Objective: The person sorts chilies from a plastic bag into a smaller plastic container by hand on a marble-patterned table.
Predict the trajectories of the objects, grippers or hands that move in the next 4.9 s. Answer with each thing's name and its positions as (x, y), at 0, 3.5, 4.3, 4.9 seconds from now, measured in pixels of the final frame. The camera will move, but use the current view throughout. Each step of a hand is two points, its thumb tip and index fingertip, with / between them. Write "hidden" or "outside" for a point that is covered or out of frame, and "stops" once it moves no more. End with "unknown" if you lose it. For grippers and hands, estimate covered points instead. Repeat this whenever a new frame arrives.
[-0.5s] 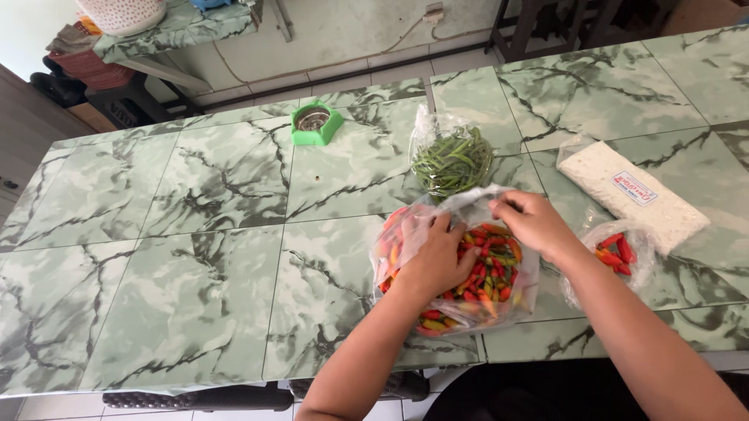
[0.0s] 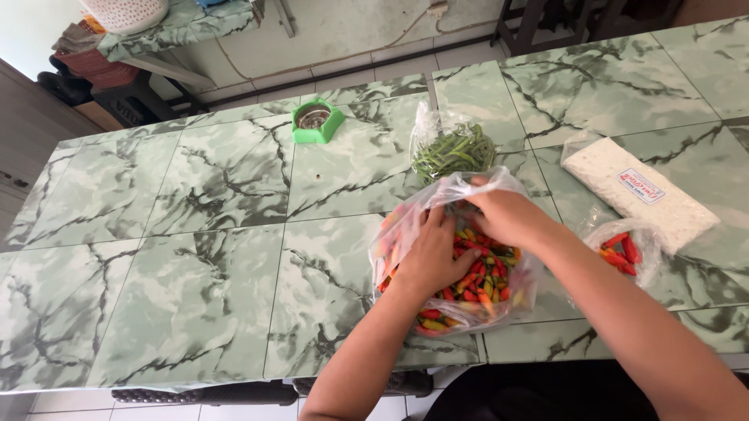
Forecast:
right hand: (472, 217)/(457, 197) (478, 250)/(473, 237) (509, 271)/(507, 257) (582, 300)/(583, 302)

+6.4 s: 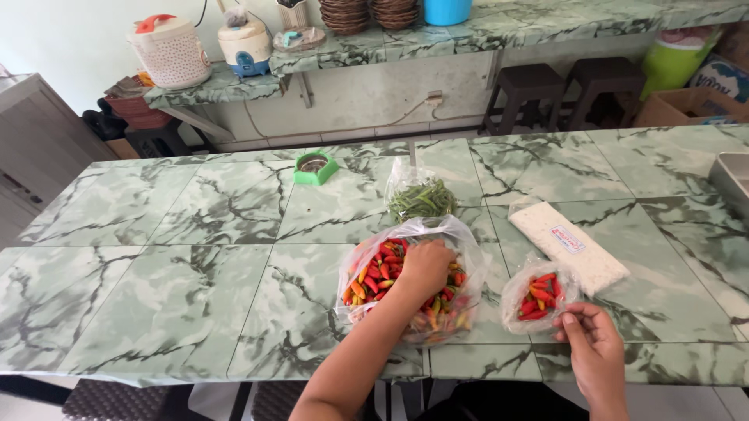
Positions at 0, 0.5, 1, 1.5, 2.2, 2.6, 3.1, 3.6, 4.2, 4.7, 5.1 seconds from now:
red chili: hidden hidden hidden hidden hidden hidden hidden hidden (491, 312) (499, 335) (523, 313)
left hand: (446, 269)/(452, 261) (469, 275)/(470, 265) (496, 326)/(501, 312) (505, 325)/(506, 311) (521, 315)/(526, 291) (497, 292)/(515, 255) (444, 265)/(452, 258) (426, 281)/(432, 270) (465, 313)/(483, 299) (490, 333)/(495, 319) (519, 320)/(517, 308)
right hand: (569, 318)/(568, 308) (553, 330)/(553, 326) (513, 328)/(514, 342) (583, 329)/(563, 336) (569, 305)/(582, 306) (574, 318)/(582, 324) (587, 319)/(594, 323) (578, 319)/(583, 326) (499, 327)/(505, 324) (523, 345)/(513, 349) (625, 350)/(599, 342)

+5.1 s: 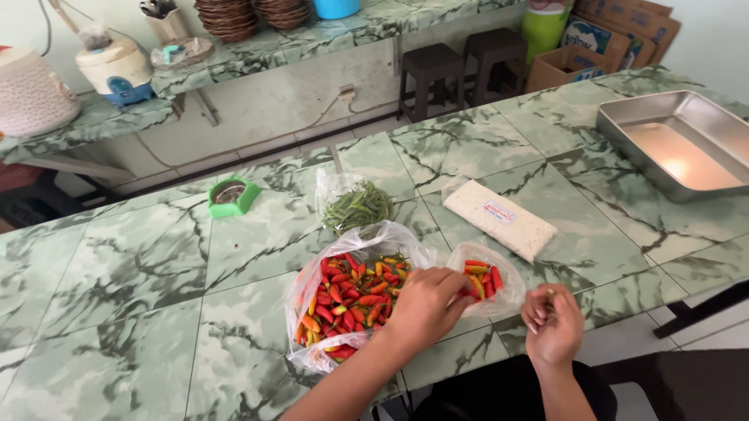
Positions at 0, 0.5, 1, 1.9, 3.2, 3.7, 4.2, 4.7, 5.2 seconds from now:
left hand: (469, 300)/(464, 290) (402, 266)/(406, 255) (390, 277)/(393, 272) (434, 298)/(431, 292) (379, 271)/(384, 261) (380, 280)/(383, 264) (381, 284)/(383, 273) (380, 263)/(380, 251) (401, 274)/(410, 265)
right hand: (561, 295)/(539, 295) (548, 306)/(537, 297) (476, 320)/(464, 321) (438, 307)/(438, 306) (386, 253)/(390, 256) (388, 255)/(381, 241) (390, 268)/(382, 255) (416, 292)/(408, 279) (419, 302)/(418, 295)

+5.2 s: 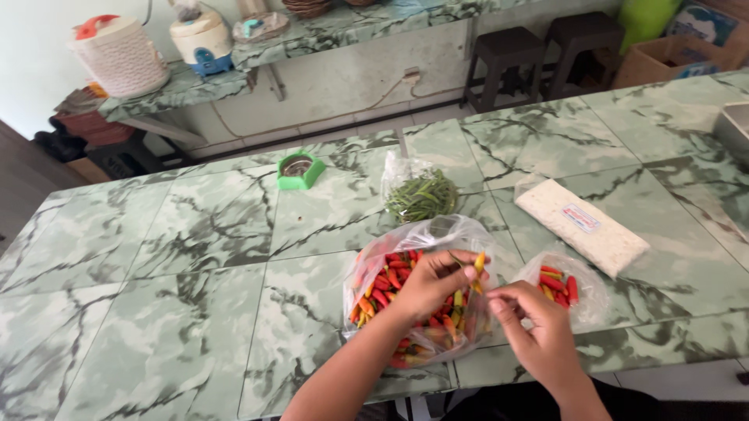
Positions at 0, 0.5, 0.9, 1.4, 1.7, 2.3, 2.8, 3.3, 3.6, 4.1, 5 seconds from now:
yellow chili: (480, 263) (501, 299) (520, 321) (566, 284) hidden hidden hidden hidden hidden hidden hidden
left hand: (473, 272)/(484, 264) (499, 306)/(507, 298) (516, 327)/(526, 322) (560, 296)/(553, 291) (573, 300)/(581, 260) (588, 344)/(594, 329) (580, 333)/(587, 323) (531, 284)/(546, 271) (454, 266)/(460, 262) (459, 260)/(459, 253) (541, 363)/(547, 356)
right hand: (493, 304)/(492, 297) (509, 316)/(515, 318) (525, 338)/(526, 342) (560, 351)/(551, 350) (590, 350)/(576, 338) (604, 340)/(585, 339) (615, 339)/(593, 344) (605, 341)/(574, 332) (577, 349)/(555, 348) (565, 358)/(547, 349) (546, 368)/(542, 368)

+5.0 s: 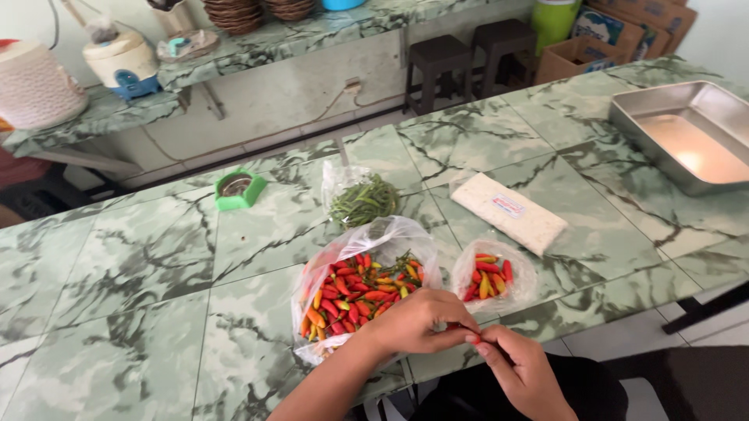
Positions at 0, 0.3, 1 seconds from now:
red chili: (474, 339) (473, 322) hidden
left hand: (469, 340)/(474, 333) (472, 329)/(476, 319) (426, 278)/(436, 267)
right hand: (481, 346)/(478, 347) (497, 337)/(491, 340) (511, 328)/(501, 330)

